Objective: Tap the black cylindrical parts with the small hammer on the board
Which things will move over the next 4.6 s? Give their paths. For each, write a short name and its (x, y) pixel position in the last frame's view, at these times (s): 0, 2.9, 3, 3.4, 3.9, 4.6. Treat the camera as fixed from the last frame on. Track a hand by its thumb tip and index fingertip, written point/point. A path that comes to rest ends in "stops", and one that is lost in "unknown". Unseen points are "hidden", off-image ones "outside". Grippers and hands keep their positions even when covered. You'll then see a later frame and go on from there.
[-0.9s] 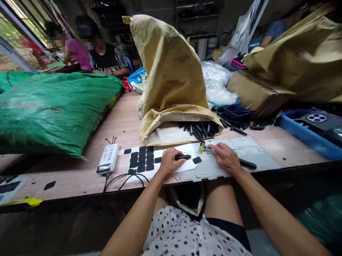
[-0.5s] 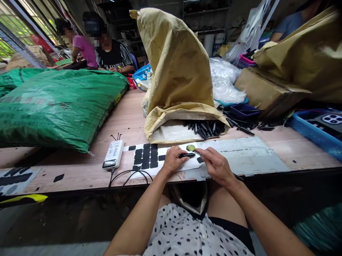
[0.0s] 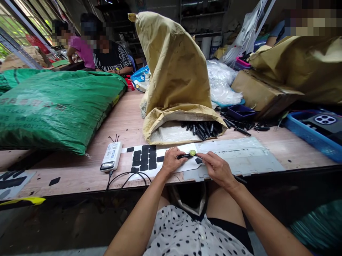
small hammer with yellow tip and black handle: (216, 166) (228, 155) (229, 156) (229, 156) (230, 156) (214, 162)
right hand: (206, 159)/(197, 153) (216, 152)/(213, 150) (216, 153)/(213, 150) (216, 153)/(213, 150) (216, 153)/(213, 151) (205, 155)/(196, 147)

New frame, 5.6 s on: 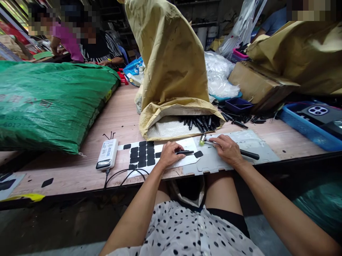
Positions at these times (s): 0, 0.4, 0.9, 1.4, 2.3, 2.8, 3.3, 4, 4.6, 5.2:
small hammer with yellow tip and black handle: (229, 148) (228, 148) (228, 148) (227, 148) (228, 148) (214, 160) (216, 165) (229, 148) stops
black cylindrical part: (184, 152) (184, 152) (195, 194) hidden hidden hidden hidden hidden hidden hidden
black cylindrical part: hidden hidden hidden hidden (185, 154) (185, 154) (184, 154) (185, 154) (196, 194) hidden
left hand: (185, 156)/(183, 151) (184, 156)/(183, 151) (194, 201)/(195, 196) (193, 128)/(190, 128) (185, 158)/(184, 154) (185, 157)/(184, 154) (185, 157)/(184, 153) (184, 158)/(184, 154) (195, 200)/(196, 194) (184, 121)/(182, 119)
right hand: (216, 143)/(209, 140) (215, 143)/(210, 139) (215, 143)/(211, 140) (214, 143)/(211, 140) (215, 143)/(210, 138) (203, 156)/(193, 148) (206, 158)/(195, 152) (216, 143)/(211, 139) stops

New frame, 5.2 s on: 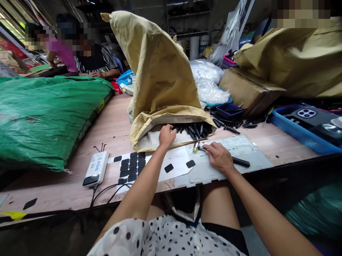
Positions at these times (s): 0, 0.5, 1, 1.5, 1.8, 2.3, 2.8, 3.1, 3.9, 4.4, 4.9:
small hammer with yellow tip and black handle: (221, 155) (221, 155) (221, 155) (207, 166) (203, 173) (212, 166) (219, 155) stops
black cylindrical part: hidden (170, 134) (178, 161) (179, 163) (174, 163) (179, 163) (178, 164) (179, 164) hidden hidden hidden
left hand: (175, 130)/(174, 128) (170, 138)/(169, 136) (178, 165)/(177, 161) (179, 166)/(178, 161) (178, 166)/(179, 162) (178, 166)/(178, 162) (176, 167)/(177, 163) (177, 167)/(177, 163) (191, 209)/(189, 202) (173, 126)/(170, 126) (172, 136)/(171, 136)
right hand: (208, 151)/(203, 147) (208, 151)/(203, 147) (207, 151)/(204, 147) (196, 159)/(188, 153) (191, 167)/(182, 163) (199, 160)/(192, 154) (205, 150)/(201, 146) stops

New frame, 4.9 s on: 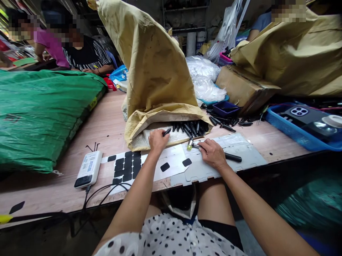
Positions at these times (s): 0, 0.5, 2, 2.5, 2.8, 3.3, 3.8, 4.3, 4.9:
small hammer with yellow tip and black handle: (214, 151) (215, 152) (215, 153) (215, 153) (215, 153) (215, 153) (215, 152) (216, 153) (202, 166)
black cylindrical part: (166, 132) (173, 162) (173, 161) (174, 163) (190, 207) hidden hidden hidden hidden
left hand: (168, 135)/(167, 134) (176, 164)/(175, 160) (175, 164)/(175, 160) (175, 164)/(176, 162) (191, 211)/(193, 208) (191, 161)/(191, 162) (174, 129)/(173, 130) (174, 164)/(173, 162) (172, 166)/(172, 162)
right hand: (201, 148)/(198, 145) (201, 148)/(197, 145) (202, 148)/(197, 145) (202, 148)/(197, 144) (201, 148)/(198, 144) (201, 148)/(198, 144) (201, 148)/(198, 144) (201, 148)/(198, 145) (190, 159)/(182, 153)

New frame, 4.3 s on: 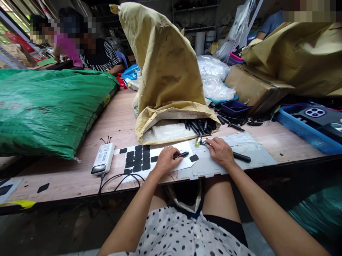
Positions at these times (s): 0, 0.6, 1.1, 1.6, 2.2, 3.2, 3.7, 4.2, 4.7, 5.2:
small hammer with yellow tip and black handle: (223, 150) (209, 161) (210, 163) (221, 153) (220, 150) (219, 150) (220, 150) (219, 150) (220, 150) (212, 159)
black cylindrical part: hidden hidden hidden hidden hidden hidden hidden (192, 134) (179, 155) (179, 155)
left hand: (181, 159)/(180, 156) (179, 160)/(179, 157) (180, 160)/(180, 157) (179, 161)/(179, 157) (180, 162)/(180, 158) (193, 128)/(196, 125) (191, 129)/(196, 128) (193, 136)/(191, 134) (181, 158)/(181, 154) (182, 159)/(180, 155)
right hand: (208, 145)/(205, 142) (198, 154)/(190, 148) (197, 158)/(188, 152) (207, 146)/(202, 142) (206, 145)/(202, 141) (205, 145)/(202, 141) (206, 145)/(202, 142) (206, 145)/(202, 141) (206, 145)/(203, 142) (201, 150)/(194, 143)

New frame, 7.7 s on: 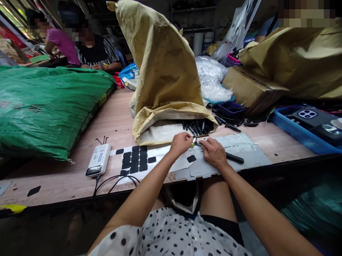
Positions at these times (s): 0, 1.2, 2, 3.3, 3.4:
small hammer with yellow tip and black handle: (217, 151) (216, 152) (203, 164) (217, 151) (217, 150)
black cylindrical part: hidden (177, 155) (175, 156) (178, 157) (183, 163)
left hand: (191, 139)/(192, 140) (178, 159)/(177, 155) (178, 159)/(178, 155) (179, 159)/(179, 157) (184, 168)/(184, 166)
right hand: (203, 146)/(199, 142) (202, 147)/(199, 144) (191, 157)/(183, 153) (203, 145)/(200, 141) (203, 145)/(200, 141)

